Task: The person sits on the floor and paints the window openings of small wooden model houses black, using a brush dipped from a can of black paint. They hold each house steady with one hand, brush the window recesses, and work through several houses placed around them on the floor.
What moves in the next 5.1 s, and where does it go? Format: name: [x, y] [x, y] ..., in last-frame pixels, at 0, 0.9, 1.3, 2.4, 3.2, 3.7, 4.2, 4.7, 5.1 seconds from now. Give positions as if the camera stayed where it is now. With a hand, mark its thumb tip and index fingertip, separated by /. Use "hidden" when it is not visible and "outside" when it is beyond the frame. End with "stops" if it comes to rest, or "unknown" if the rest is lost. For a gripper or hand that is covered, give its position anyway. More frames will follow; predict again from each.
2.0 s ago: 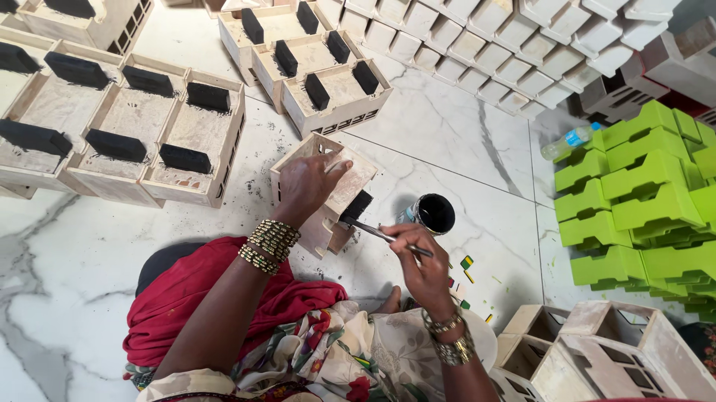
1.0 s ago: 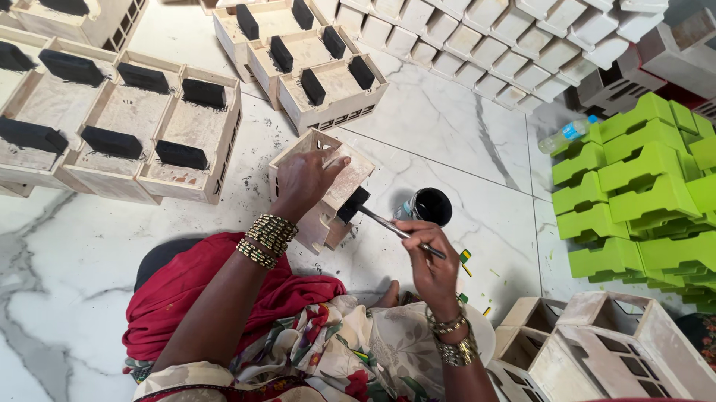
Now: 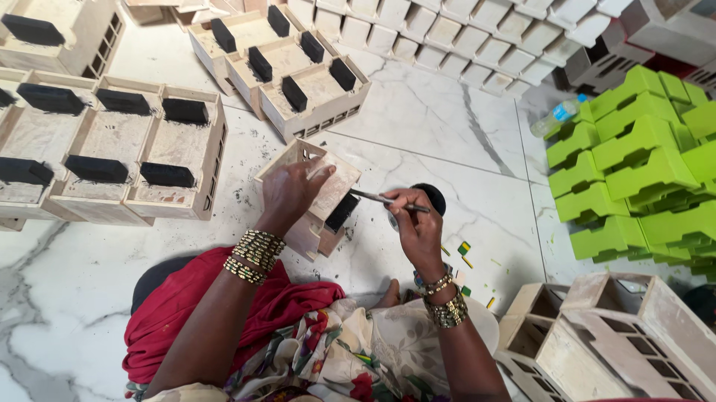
wooden model house with window cutouts: [310, 198] [309, 198] [307, 198] [305, 196] [306, 193] [304, 190] [323, 206] stops
thin paintbrush: [388, 201] [385, 198] [382, 198] [393, 214] [377, 232] [331, 246] [406, 240] [359, 254] [369, 265]
left hand: [333, 172]/[317, 160] [333, 170]/[313, 163] [331, 169]/[315, 161] [327, 168]/[311, 159] [323, 160]/[303, 153] [322, 149]/[305, 146] [256, 191]/[274, 204] [254, 232]/[270, 223] [244, 231]/[271, 219]
right hand: [396, 205]/[395, 207] [389, 202]/[389, 204] [383, 200]/[382, 203] [399, 219]/[400, 219] [383, 241]/[383, 244] [347, 283]/[340, 281] [421, 254]/[429, 252] [374, 257]/[376, 253] [381, 275]/[385, 271]

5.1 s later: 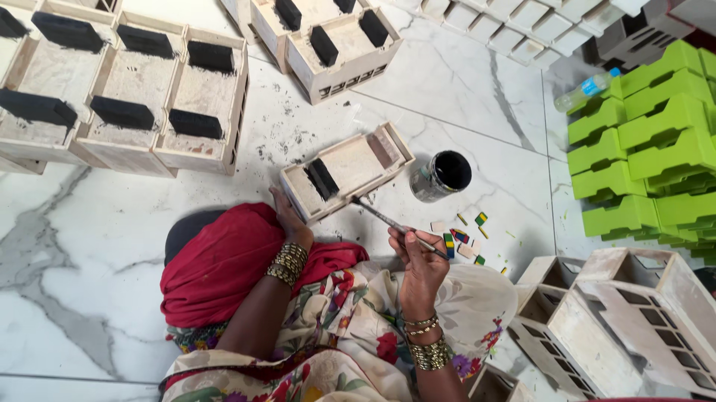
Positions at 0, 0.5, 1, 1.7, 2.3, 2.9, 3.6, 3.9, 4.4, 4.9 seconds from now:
thin paintbrush: [399, 228] [368, 225] [367, 221] [373, 216] [371, 215] [375, 223] [374, 214] [374, 214] [372, 214] [383, 221]
left hand: [267, 188]/[292, 179] [285, 181]/[297, 179] stops
right hand: [411, 238]/[415, 234] [372, 226]/[375, 224] [369, 221]/[372, 219] [379, 218]/[381, 217] [375, 217]/[377, 214] [375, 226]/[379, 225] [375, 215]/[377, 213] [375, 214]/[378, 213] [371, 216]/[375, 214] [384, 222]/[388, 222]

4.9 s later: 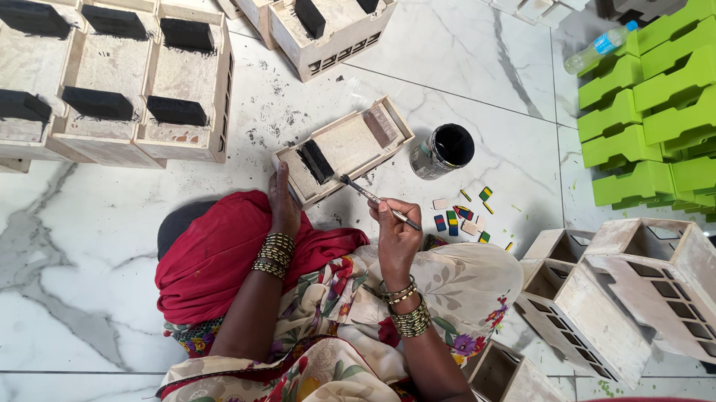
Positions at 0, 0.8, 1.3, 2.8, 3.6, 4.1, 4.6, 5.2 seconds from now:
wooden model house with window cutouts: [342, 151] [334, 163] [332, 166] [330, 167] [330, 167] [330, 167] [348, 167] [351, 162]
thin paintbrush: [381, 204] [372, 168] [367, 173] [348, 166] [353, 184] [362, 179] [354, 145] [344, 167]
left hand: [280, 166]/[288, 163] [262, 156]/[276, 155] [257, 151]/[268, 148] [255, 153]/[264, 149] [255, 152]/[263, 149] [257, 153]/[264, 150] [278, 168]/[282, 156] [273, 150]/[293, 149]
right hand: [382, 206]/[386, 205] [377, 172]/[382, 170] [370, 180]/[372, 180] [349, 168]/[353, 167] [354, 181]/[359, 181] [368, 174]/[371, 175] [356, 148]/[358, 146] [346, 165]/[339, 162]

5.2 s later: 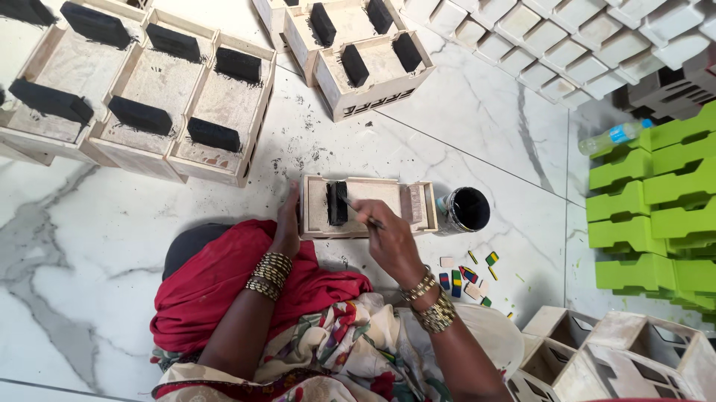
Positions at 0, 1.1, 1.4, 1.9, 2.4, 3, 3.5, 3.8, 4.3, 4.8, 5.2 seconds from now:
wooden model house with window cutouts: [368, 208] [347, 195] [348, 196] [353, 196] [361, 192] stops
thin paintbrush: [366, 217] [473, 219] [498, 224] [501, 243] [439, 222] [417, 231] [420, 221] [412, 214] [409, 217] [410, 228] [412, 224]
left hand: [295, 183]/[313, 184] [275, 180]/[291, 178] [278, 181]/[287, 200] [293, 184]/[293, 198] [315, 185]/[317, 191] [331, 195]/[322, 195] [332, 199]/[325, 195] [330, 199]/[323, 197] [330, 199]/[323, 196] [326, 196]/[322, 193] [324, 196]/[321, 191]
right hand: [367, 215]/[362, 212] [475, 220]/[479, 219] [502, 227]/[511, 228] [509, 253]/[515, 254] [445, 227]/[459, 224] [424, 234]/[434, 230] [426, 226]/[436, 221] [415, 219]/[426, 214] [411, 221]/[422, 217] [417, 232]/[426, 228] [419, 231]/[428, 228]

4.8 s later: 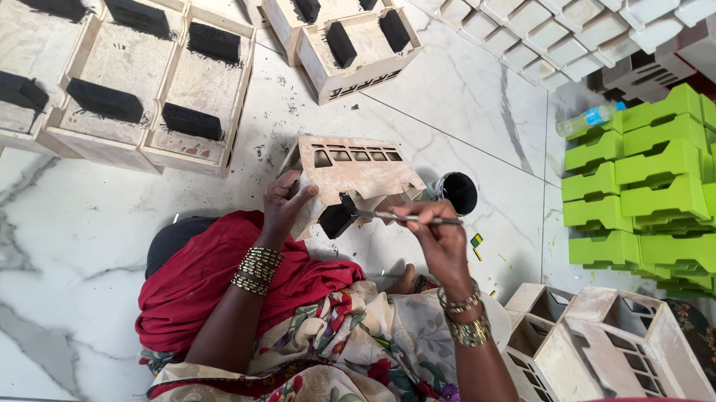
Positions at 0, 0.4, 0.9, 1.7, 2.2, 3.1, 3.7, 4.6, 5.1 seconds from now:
wooden model house with window cutouts: [352, 183] [351, 184] [353, 183] [348, 182] [339, 182] [330, 187] [331, 191] [329, 189] [344, 185]
thin paintbrush: [405, 218] [407, 214] [403, 214] [398, 208] [403, 204] [386, 217] [396, 213] [370, 217] [386, 208]
left hand: [317, 186]/[311, 182] [314, 186]/[310, 180] [316, 190]/[310, 184] [295, 178]/[298, 177] [256, 167]/[280, 164] [246, 173]/[270, 171] [249, 178]/[264, 175] [247, 175]/[266, 173] [263, 170]/[287, 167]
right hand: [412, 221]/[422, 218] [414, 221]/[423, 218] [407, 219]/[417, 218] [406, 212]/[414, 209] [407, 208]/[421, 204] [386, 221]/[397, 219] [398, 220]/[409, 218] [372, 219]/[380, 216] [389, 214]/[399, 212]

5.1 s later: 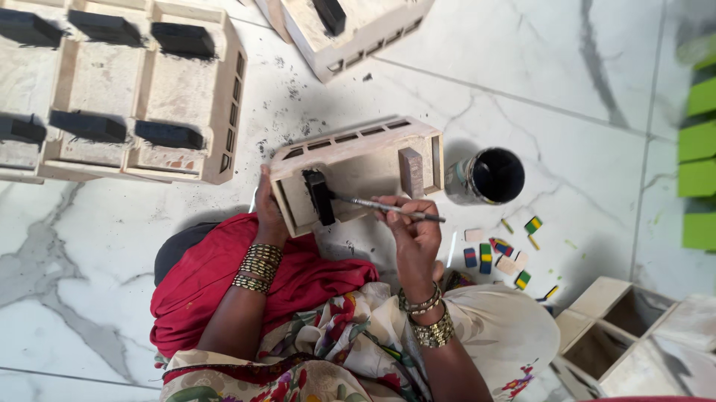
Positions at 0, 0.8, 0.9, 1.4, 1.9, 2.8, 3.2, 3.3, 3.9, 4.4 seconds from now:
thin paintbrush: [387, 208] [345, 241] [334, 238] [345, 241] [401, 234] [508, 179] [530, 187] [538, 200] [441, 234] [377, 241]
left hand: [261, 169]/[292, 160] [295, 161]/[312, 157] [296, 162]/[313, 162] [306, 166]/[321, 169] [302, 164]/[317, 167] [261, 174]/[292, 167] [265, 172]/[294, 172] [267, 170]/[295, 168] [295, 168]/[311, 168] [308, 167]/[316, 180]
right hand: [391, 214]/[402, 212] [356, 245]/[339, 252] [352, 250]/[331, 253] [358, 251]/[348, 260] [405, 236]/[406, 243] [508, 182]/[513, 181] [533, 194]/[547, 194] [544, 210]/[562, 211] [449, 242]/[466, 242] [382, 242]/[378, 248]

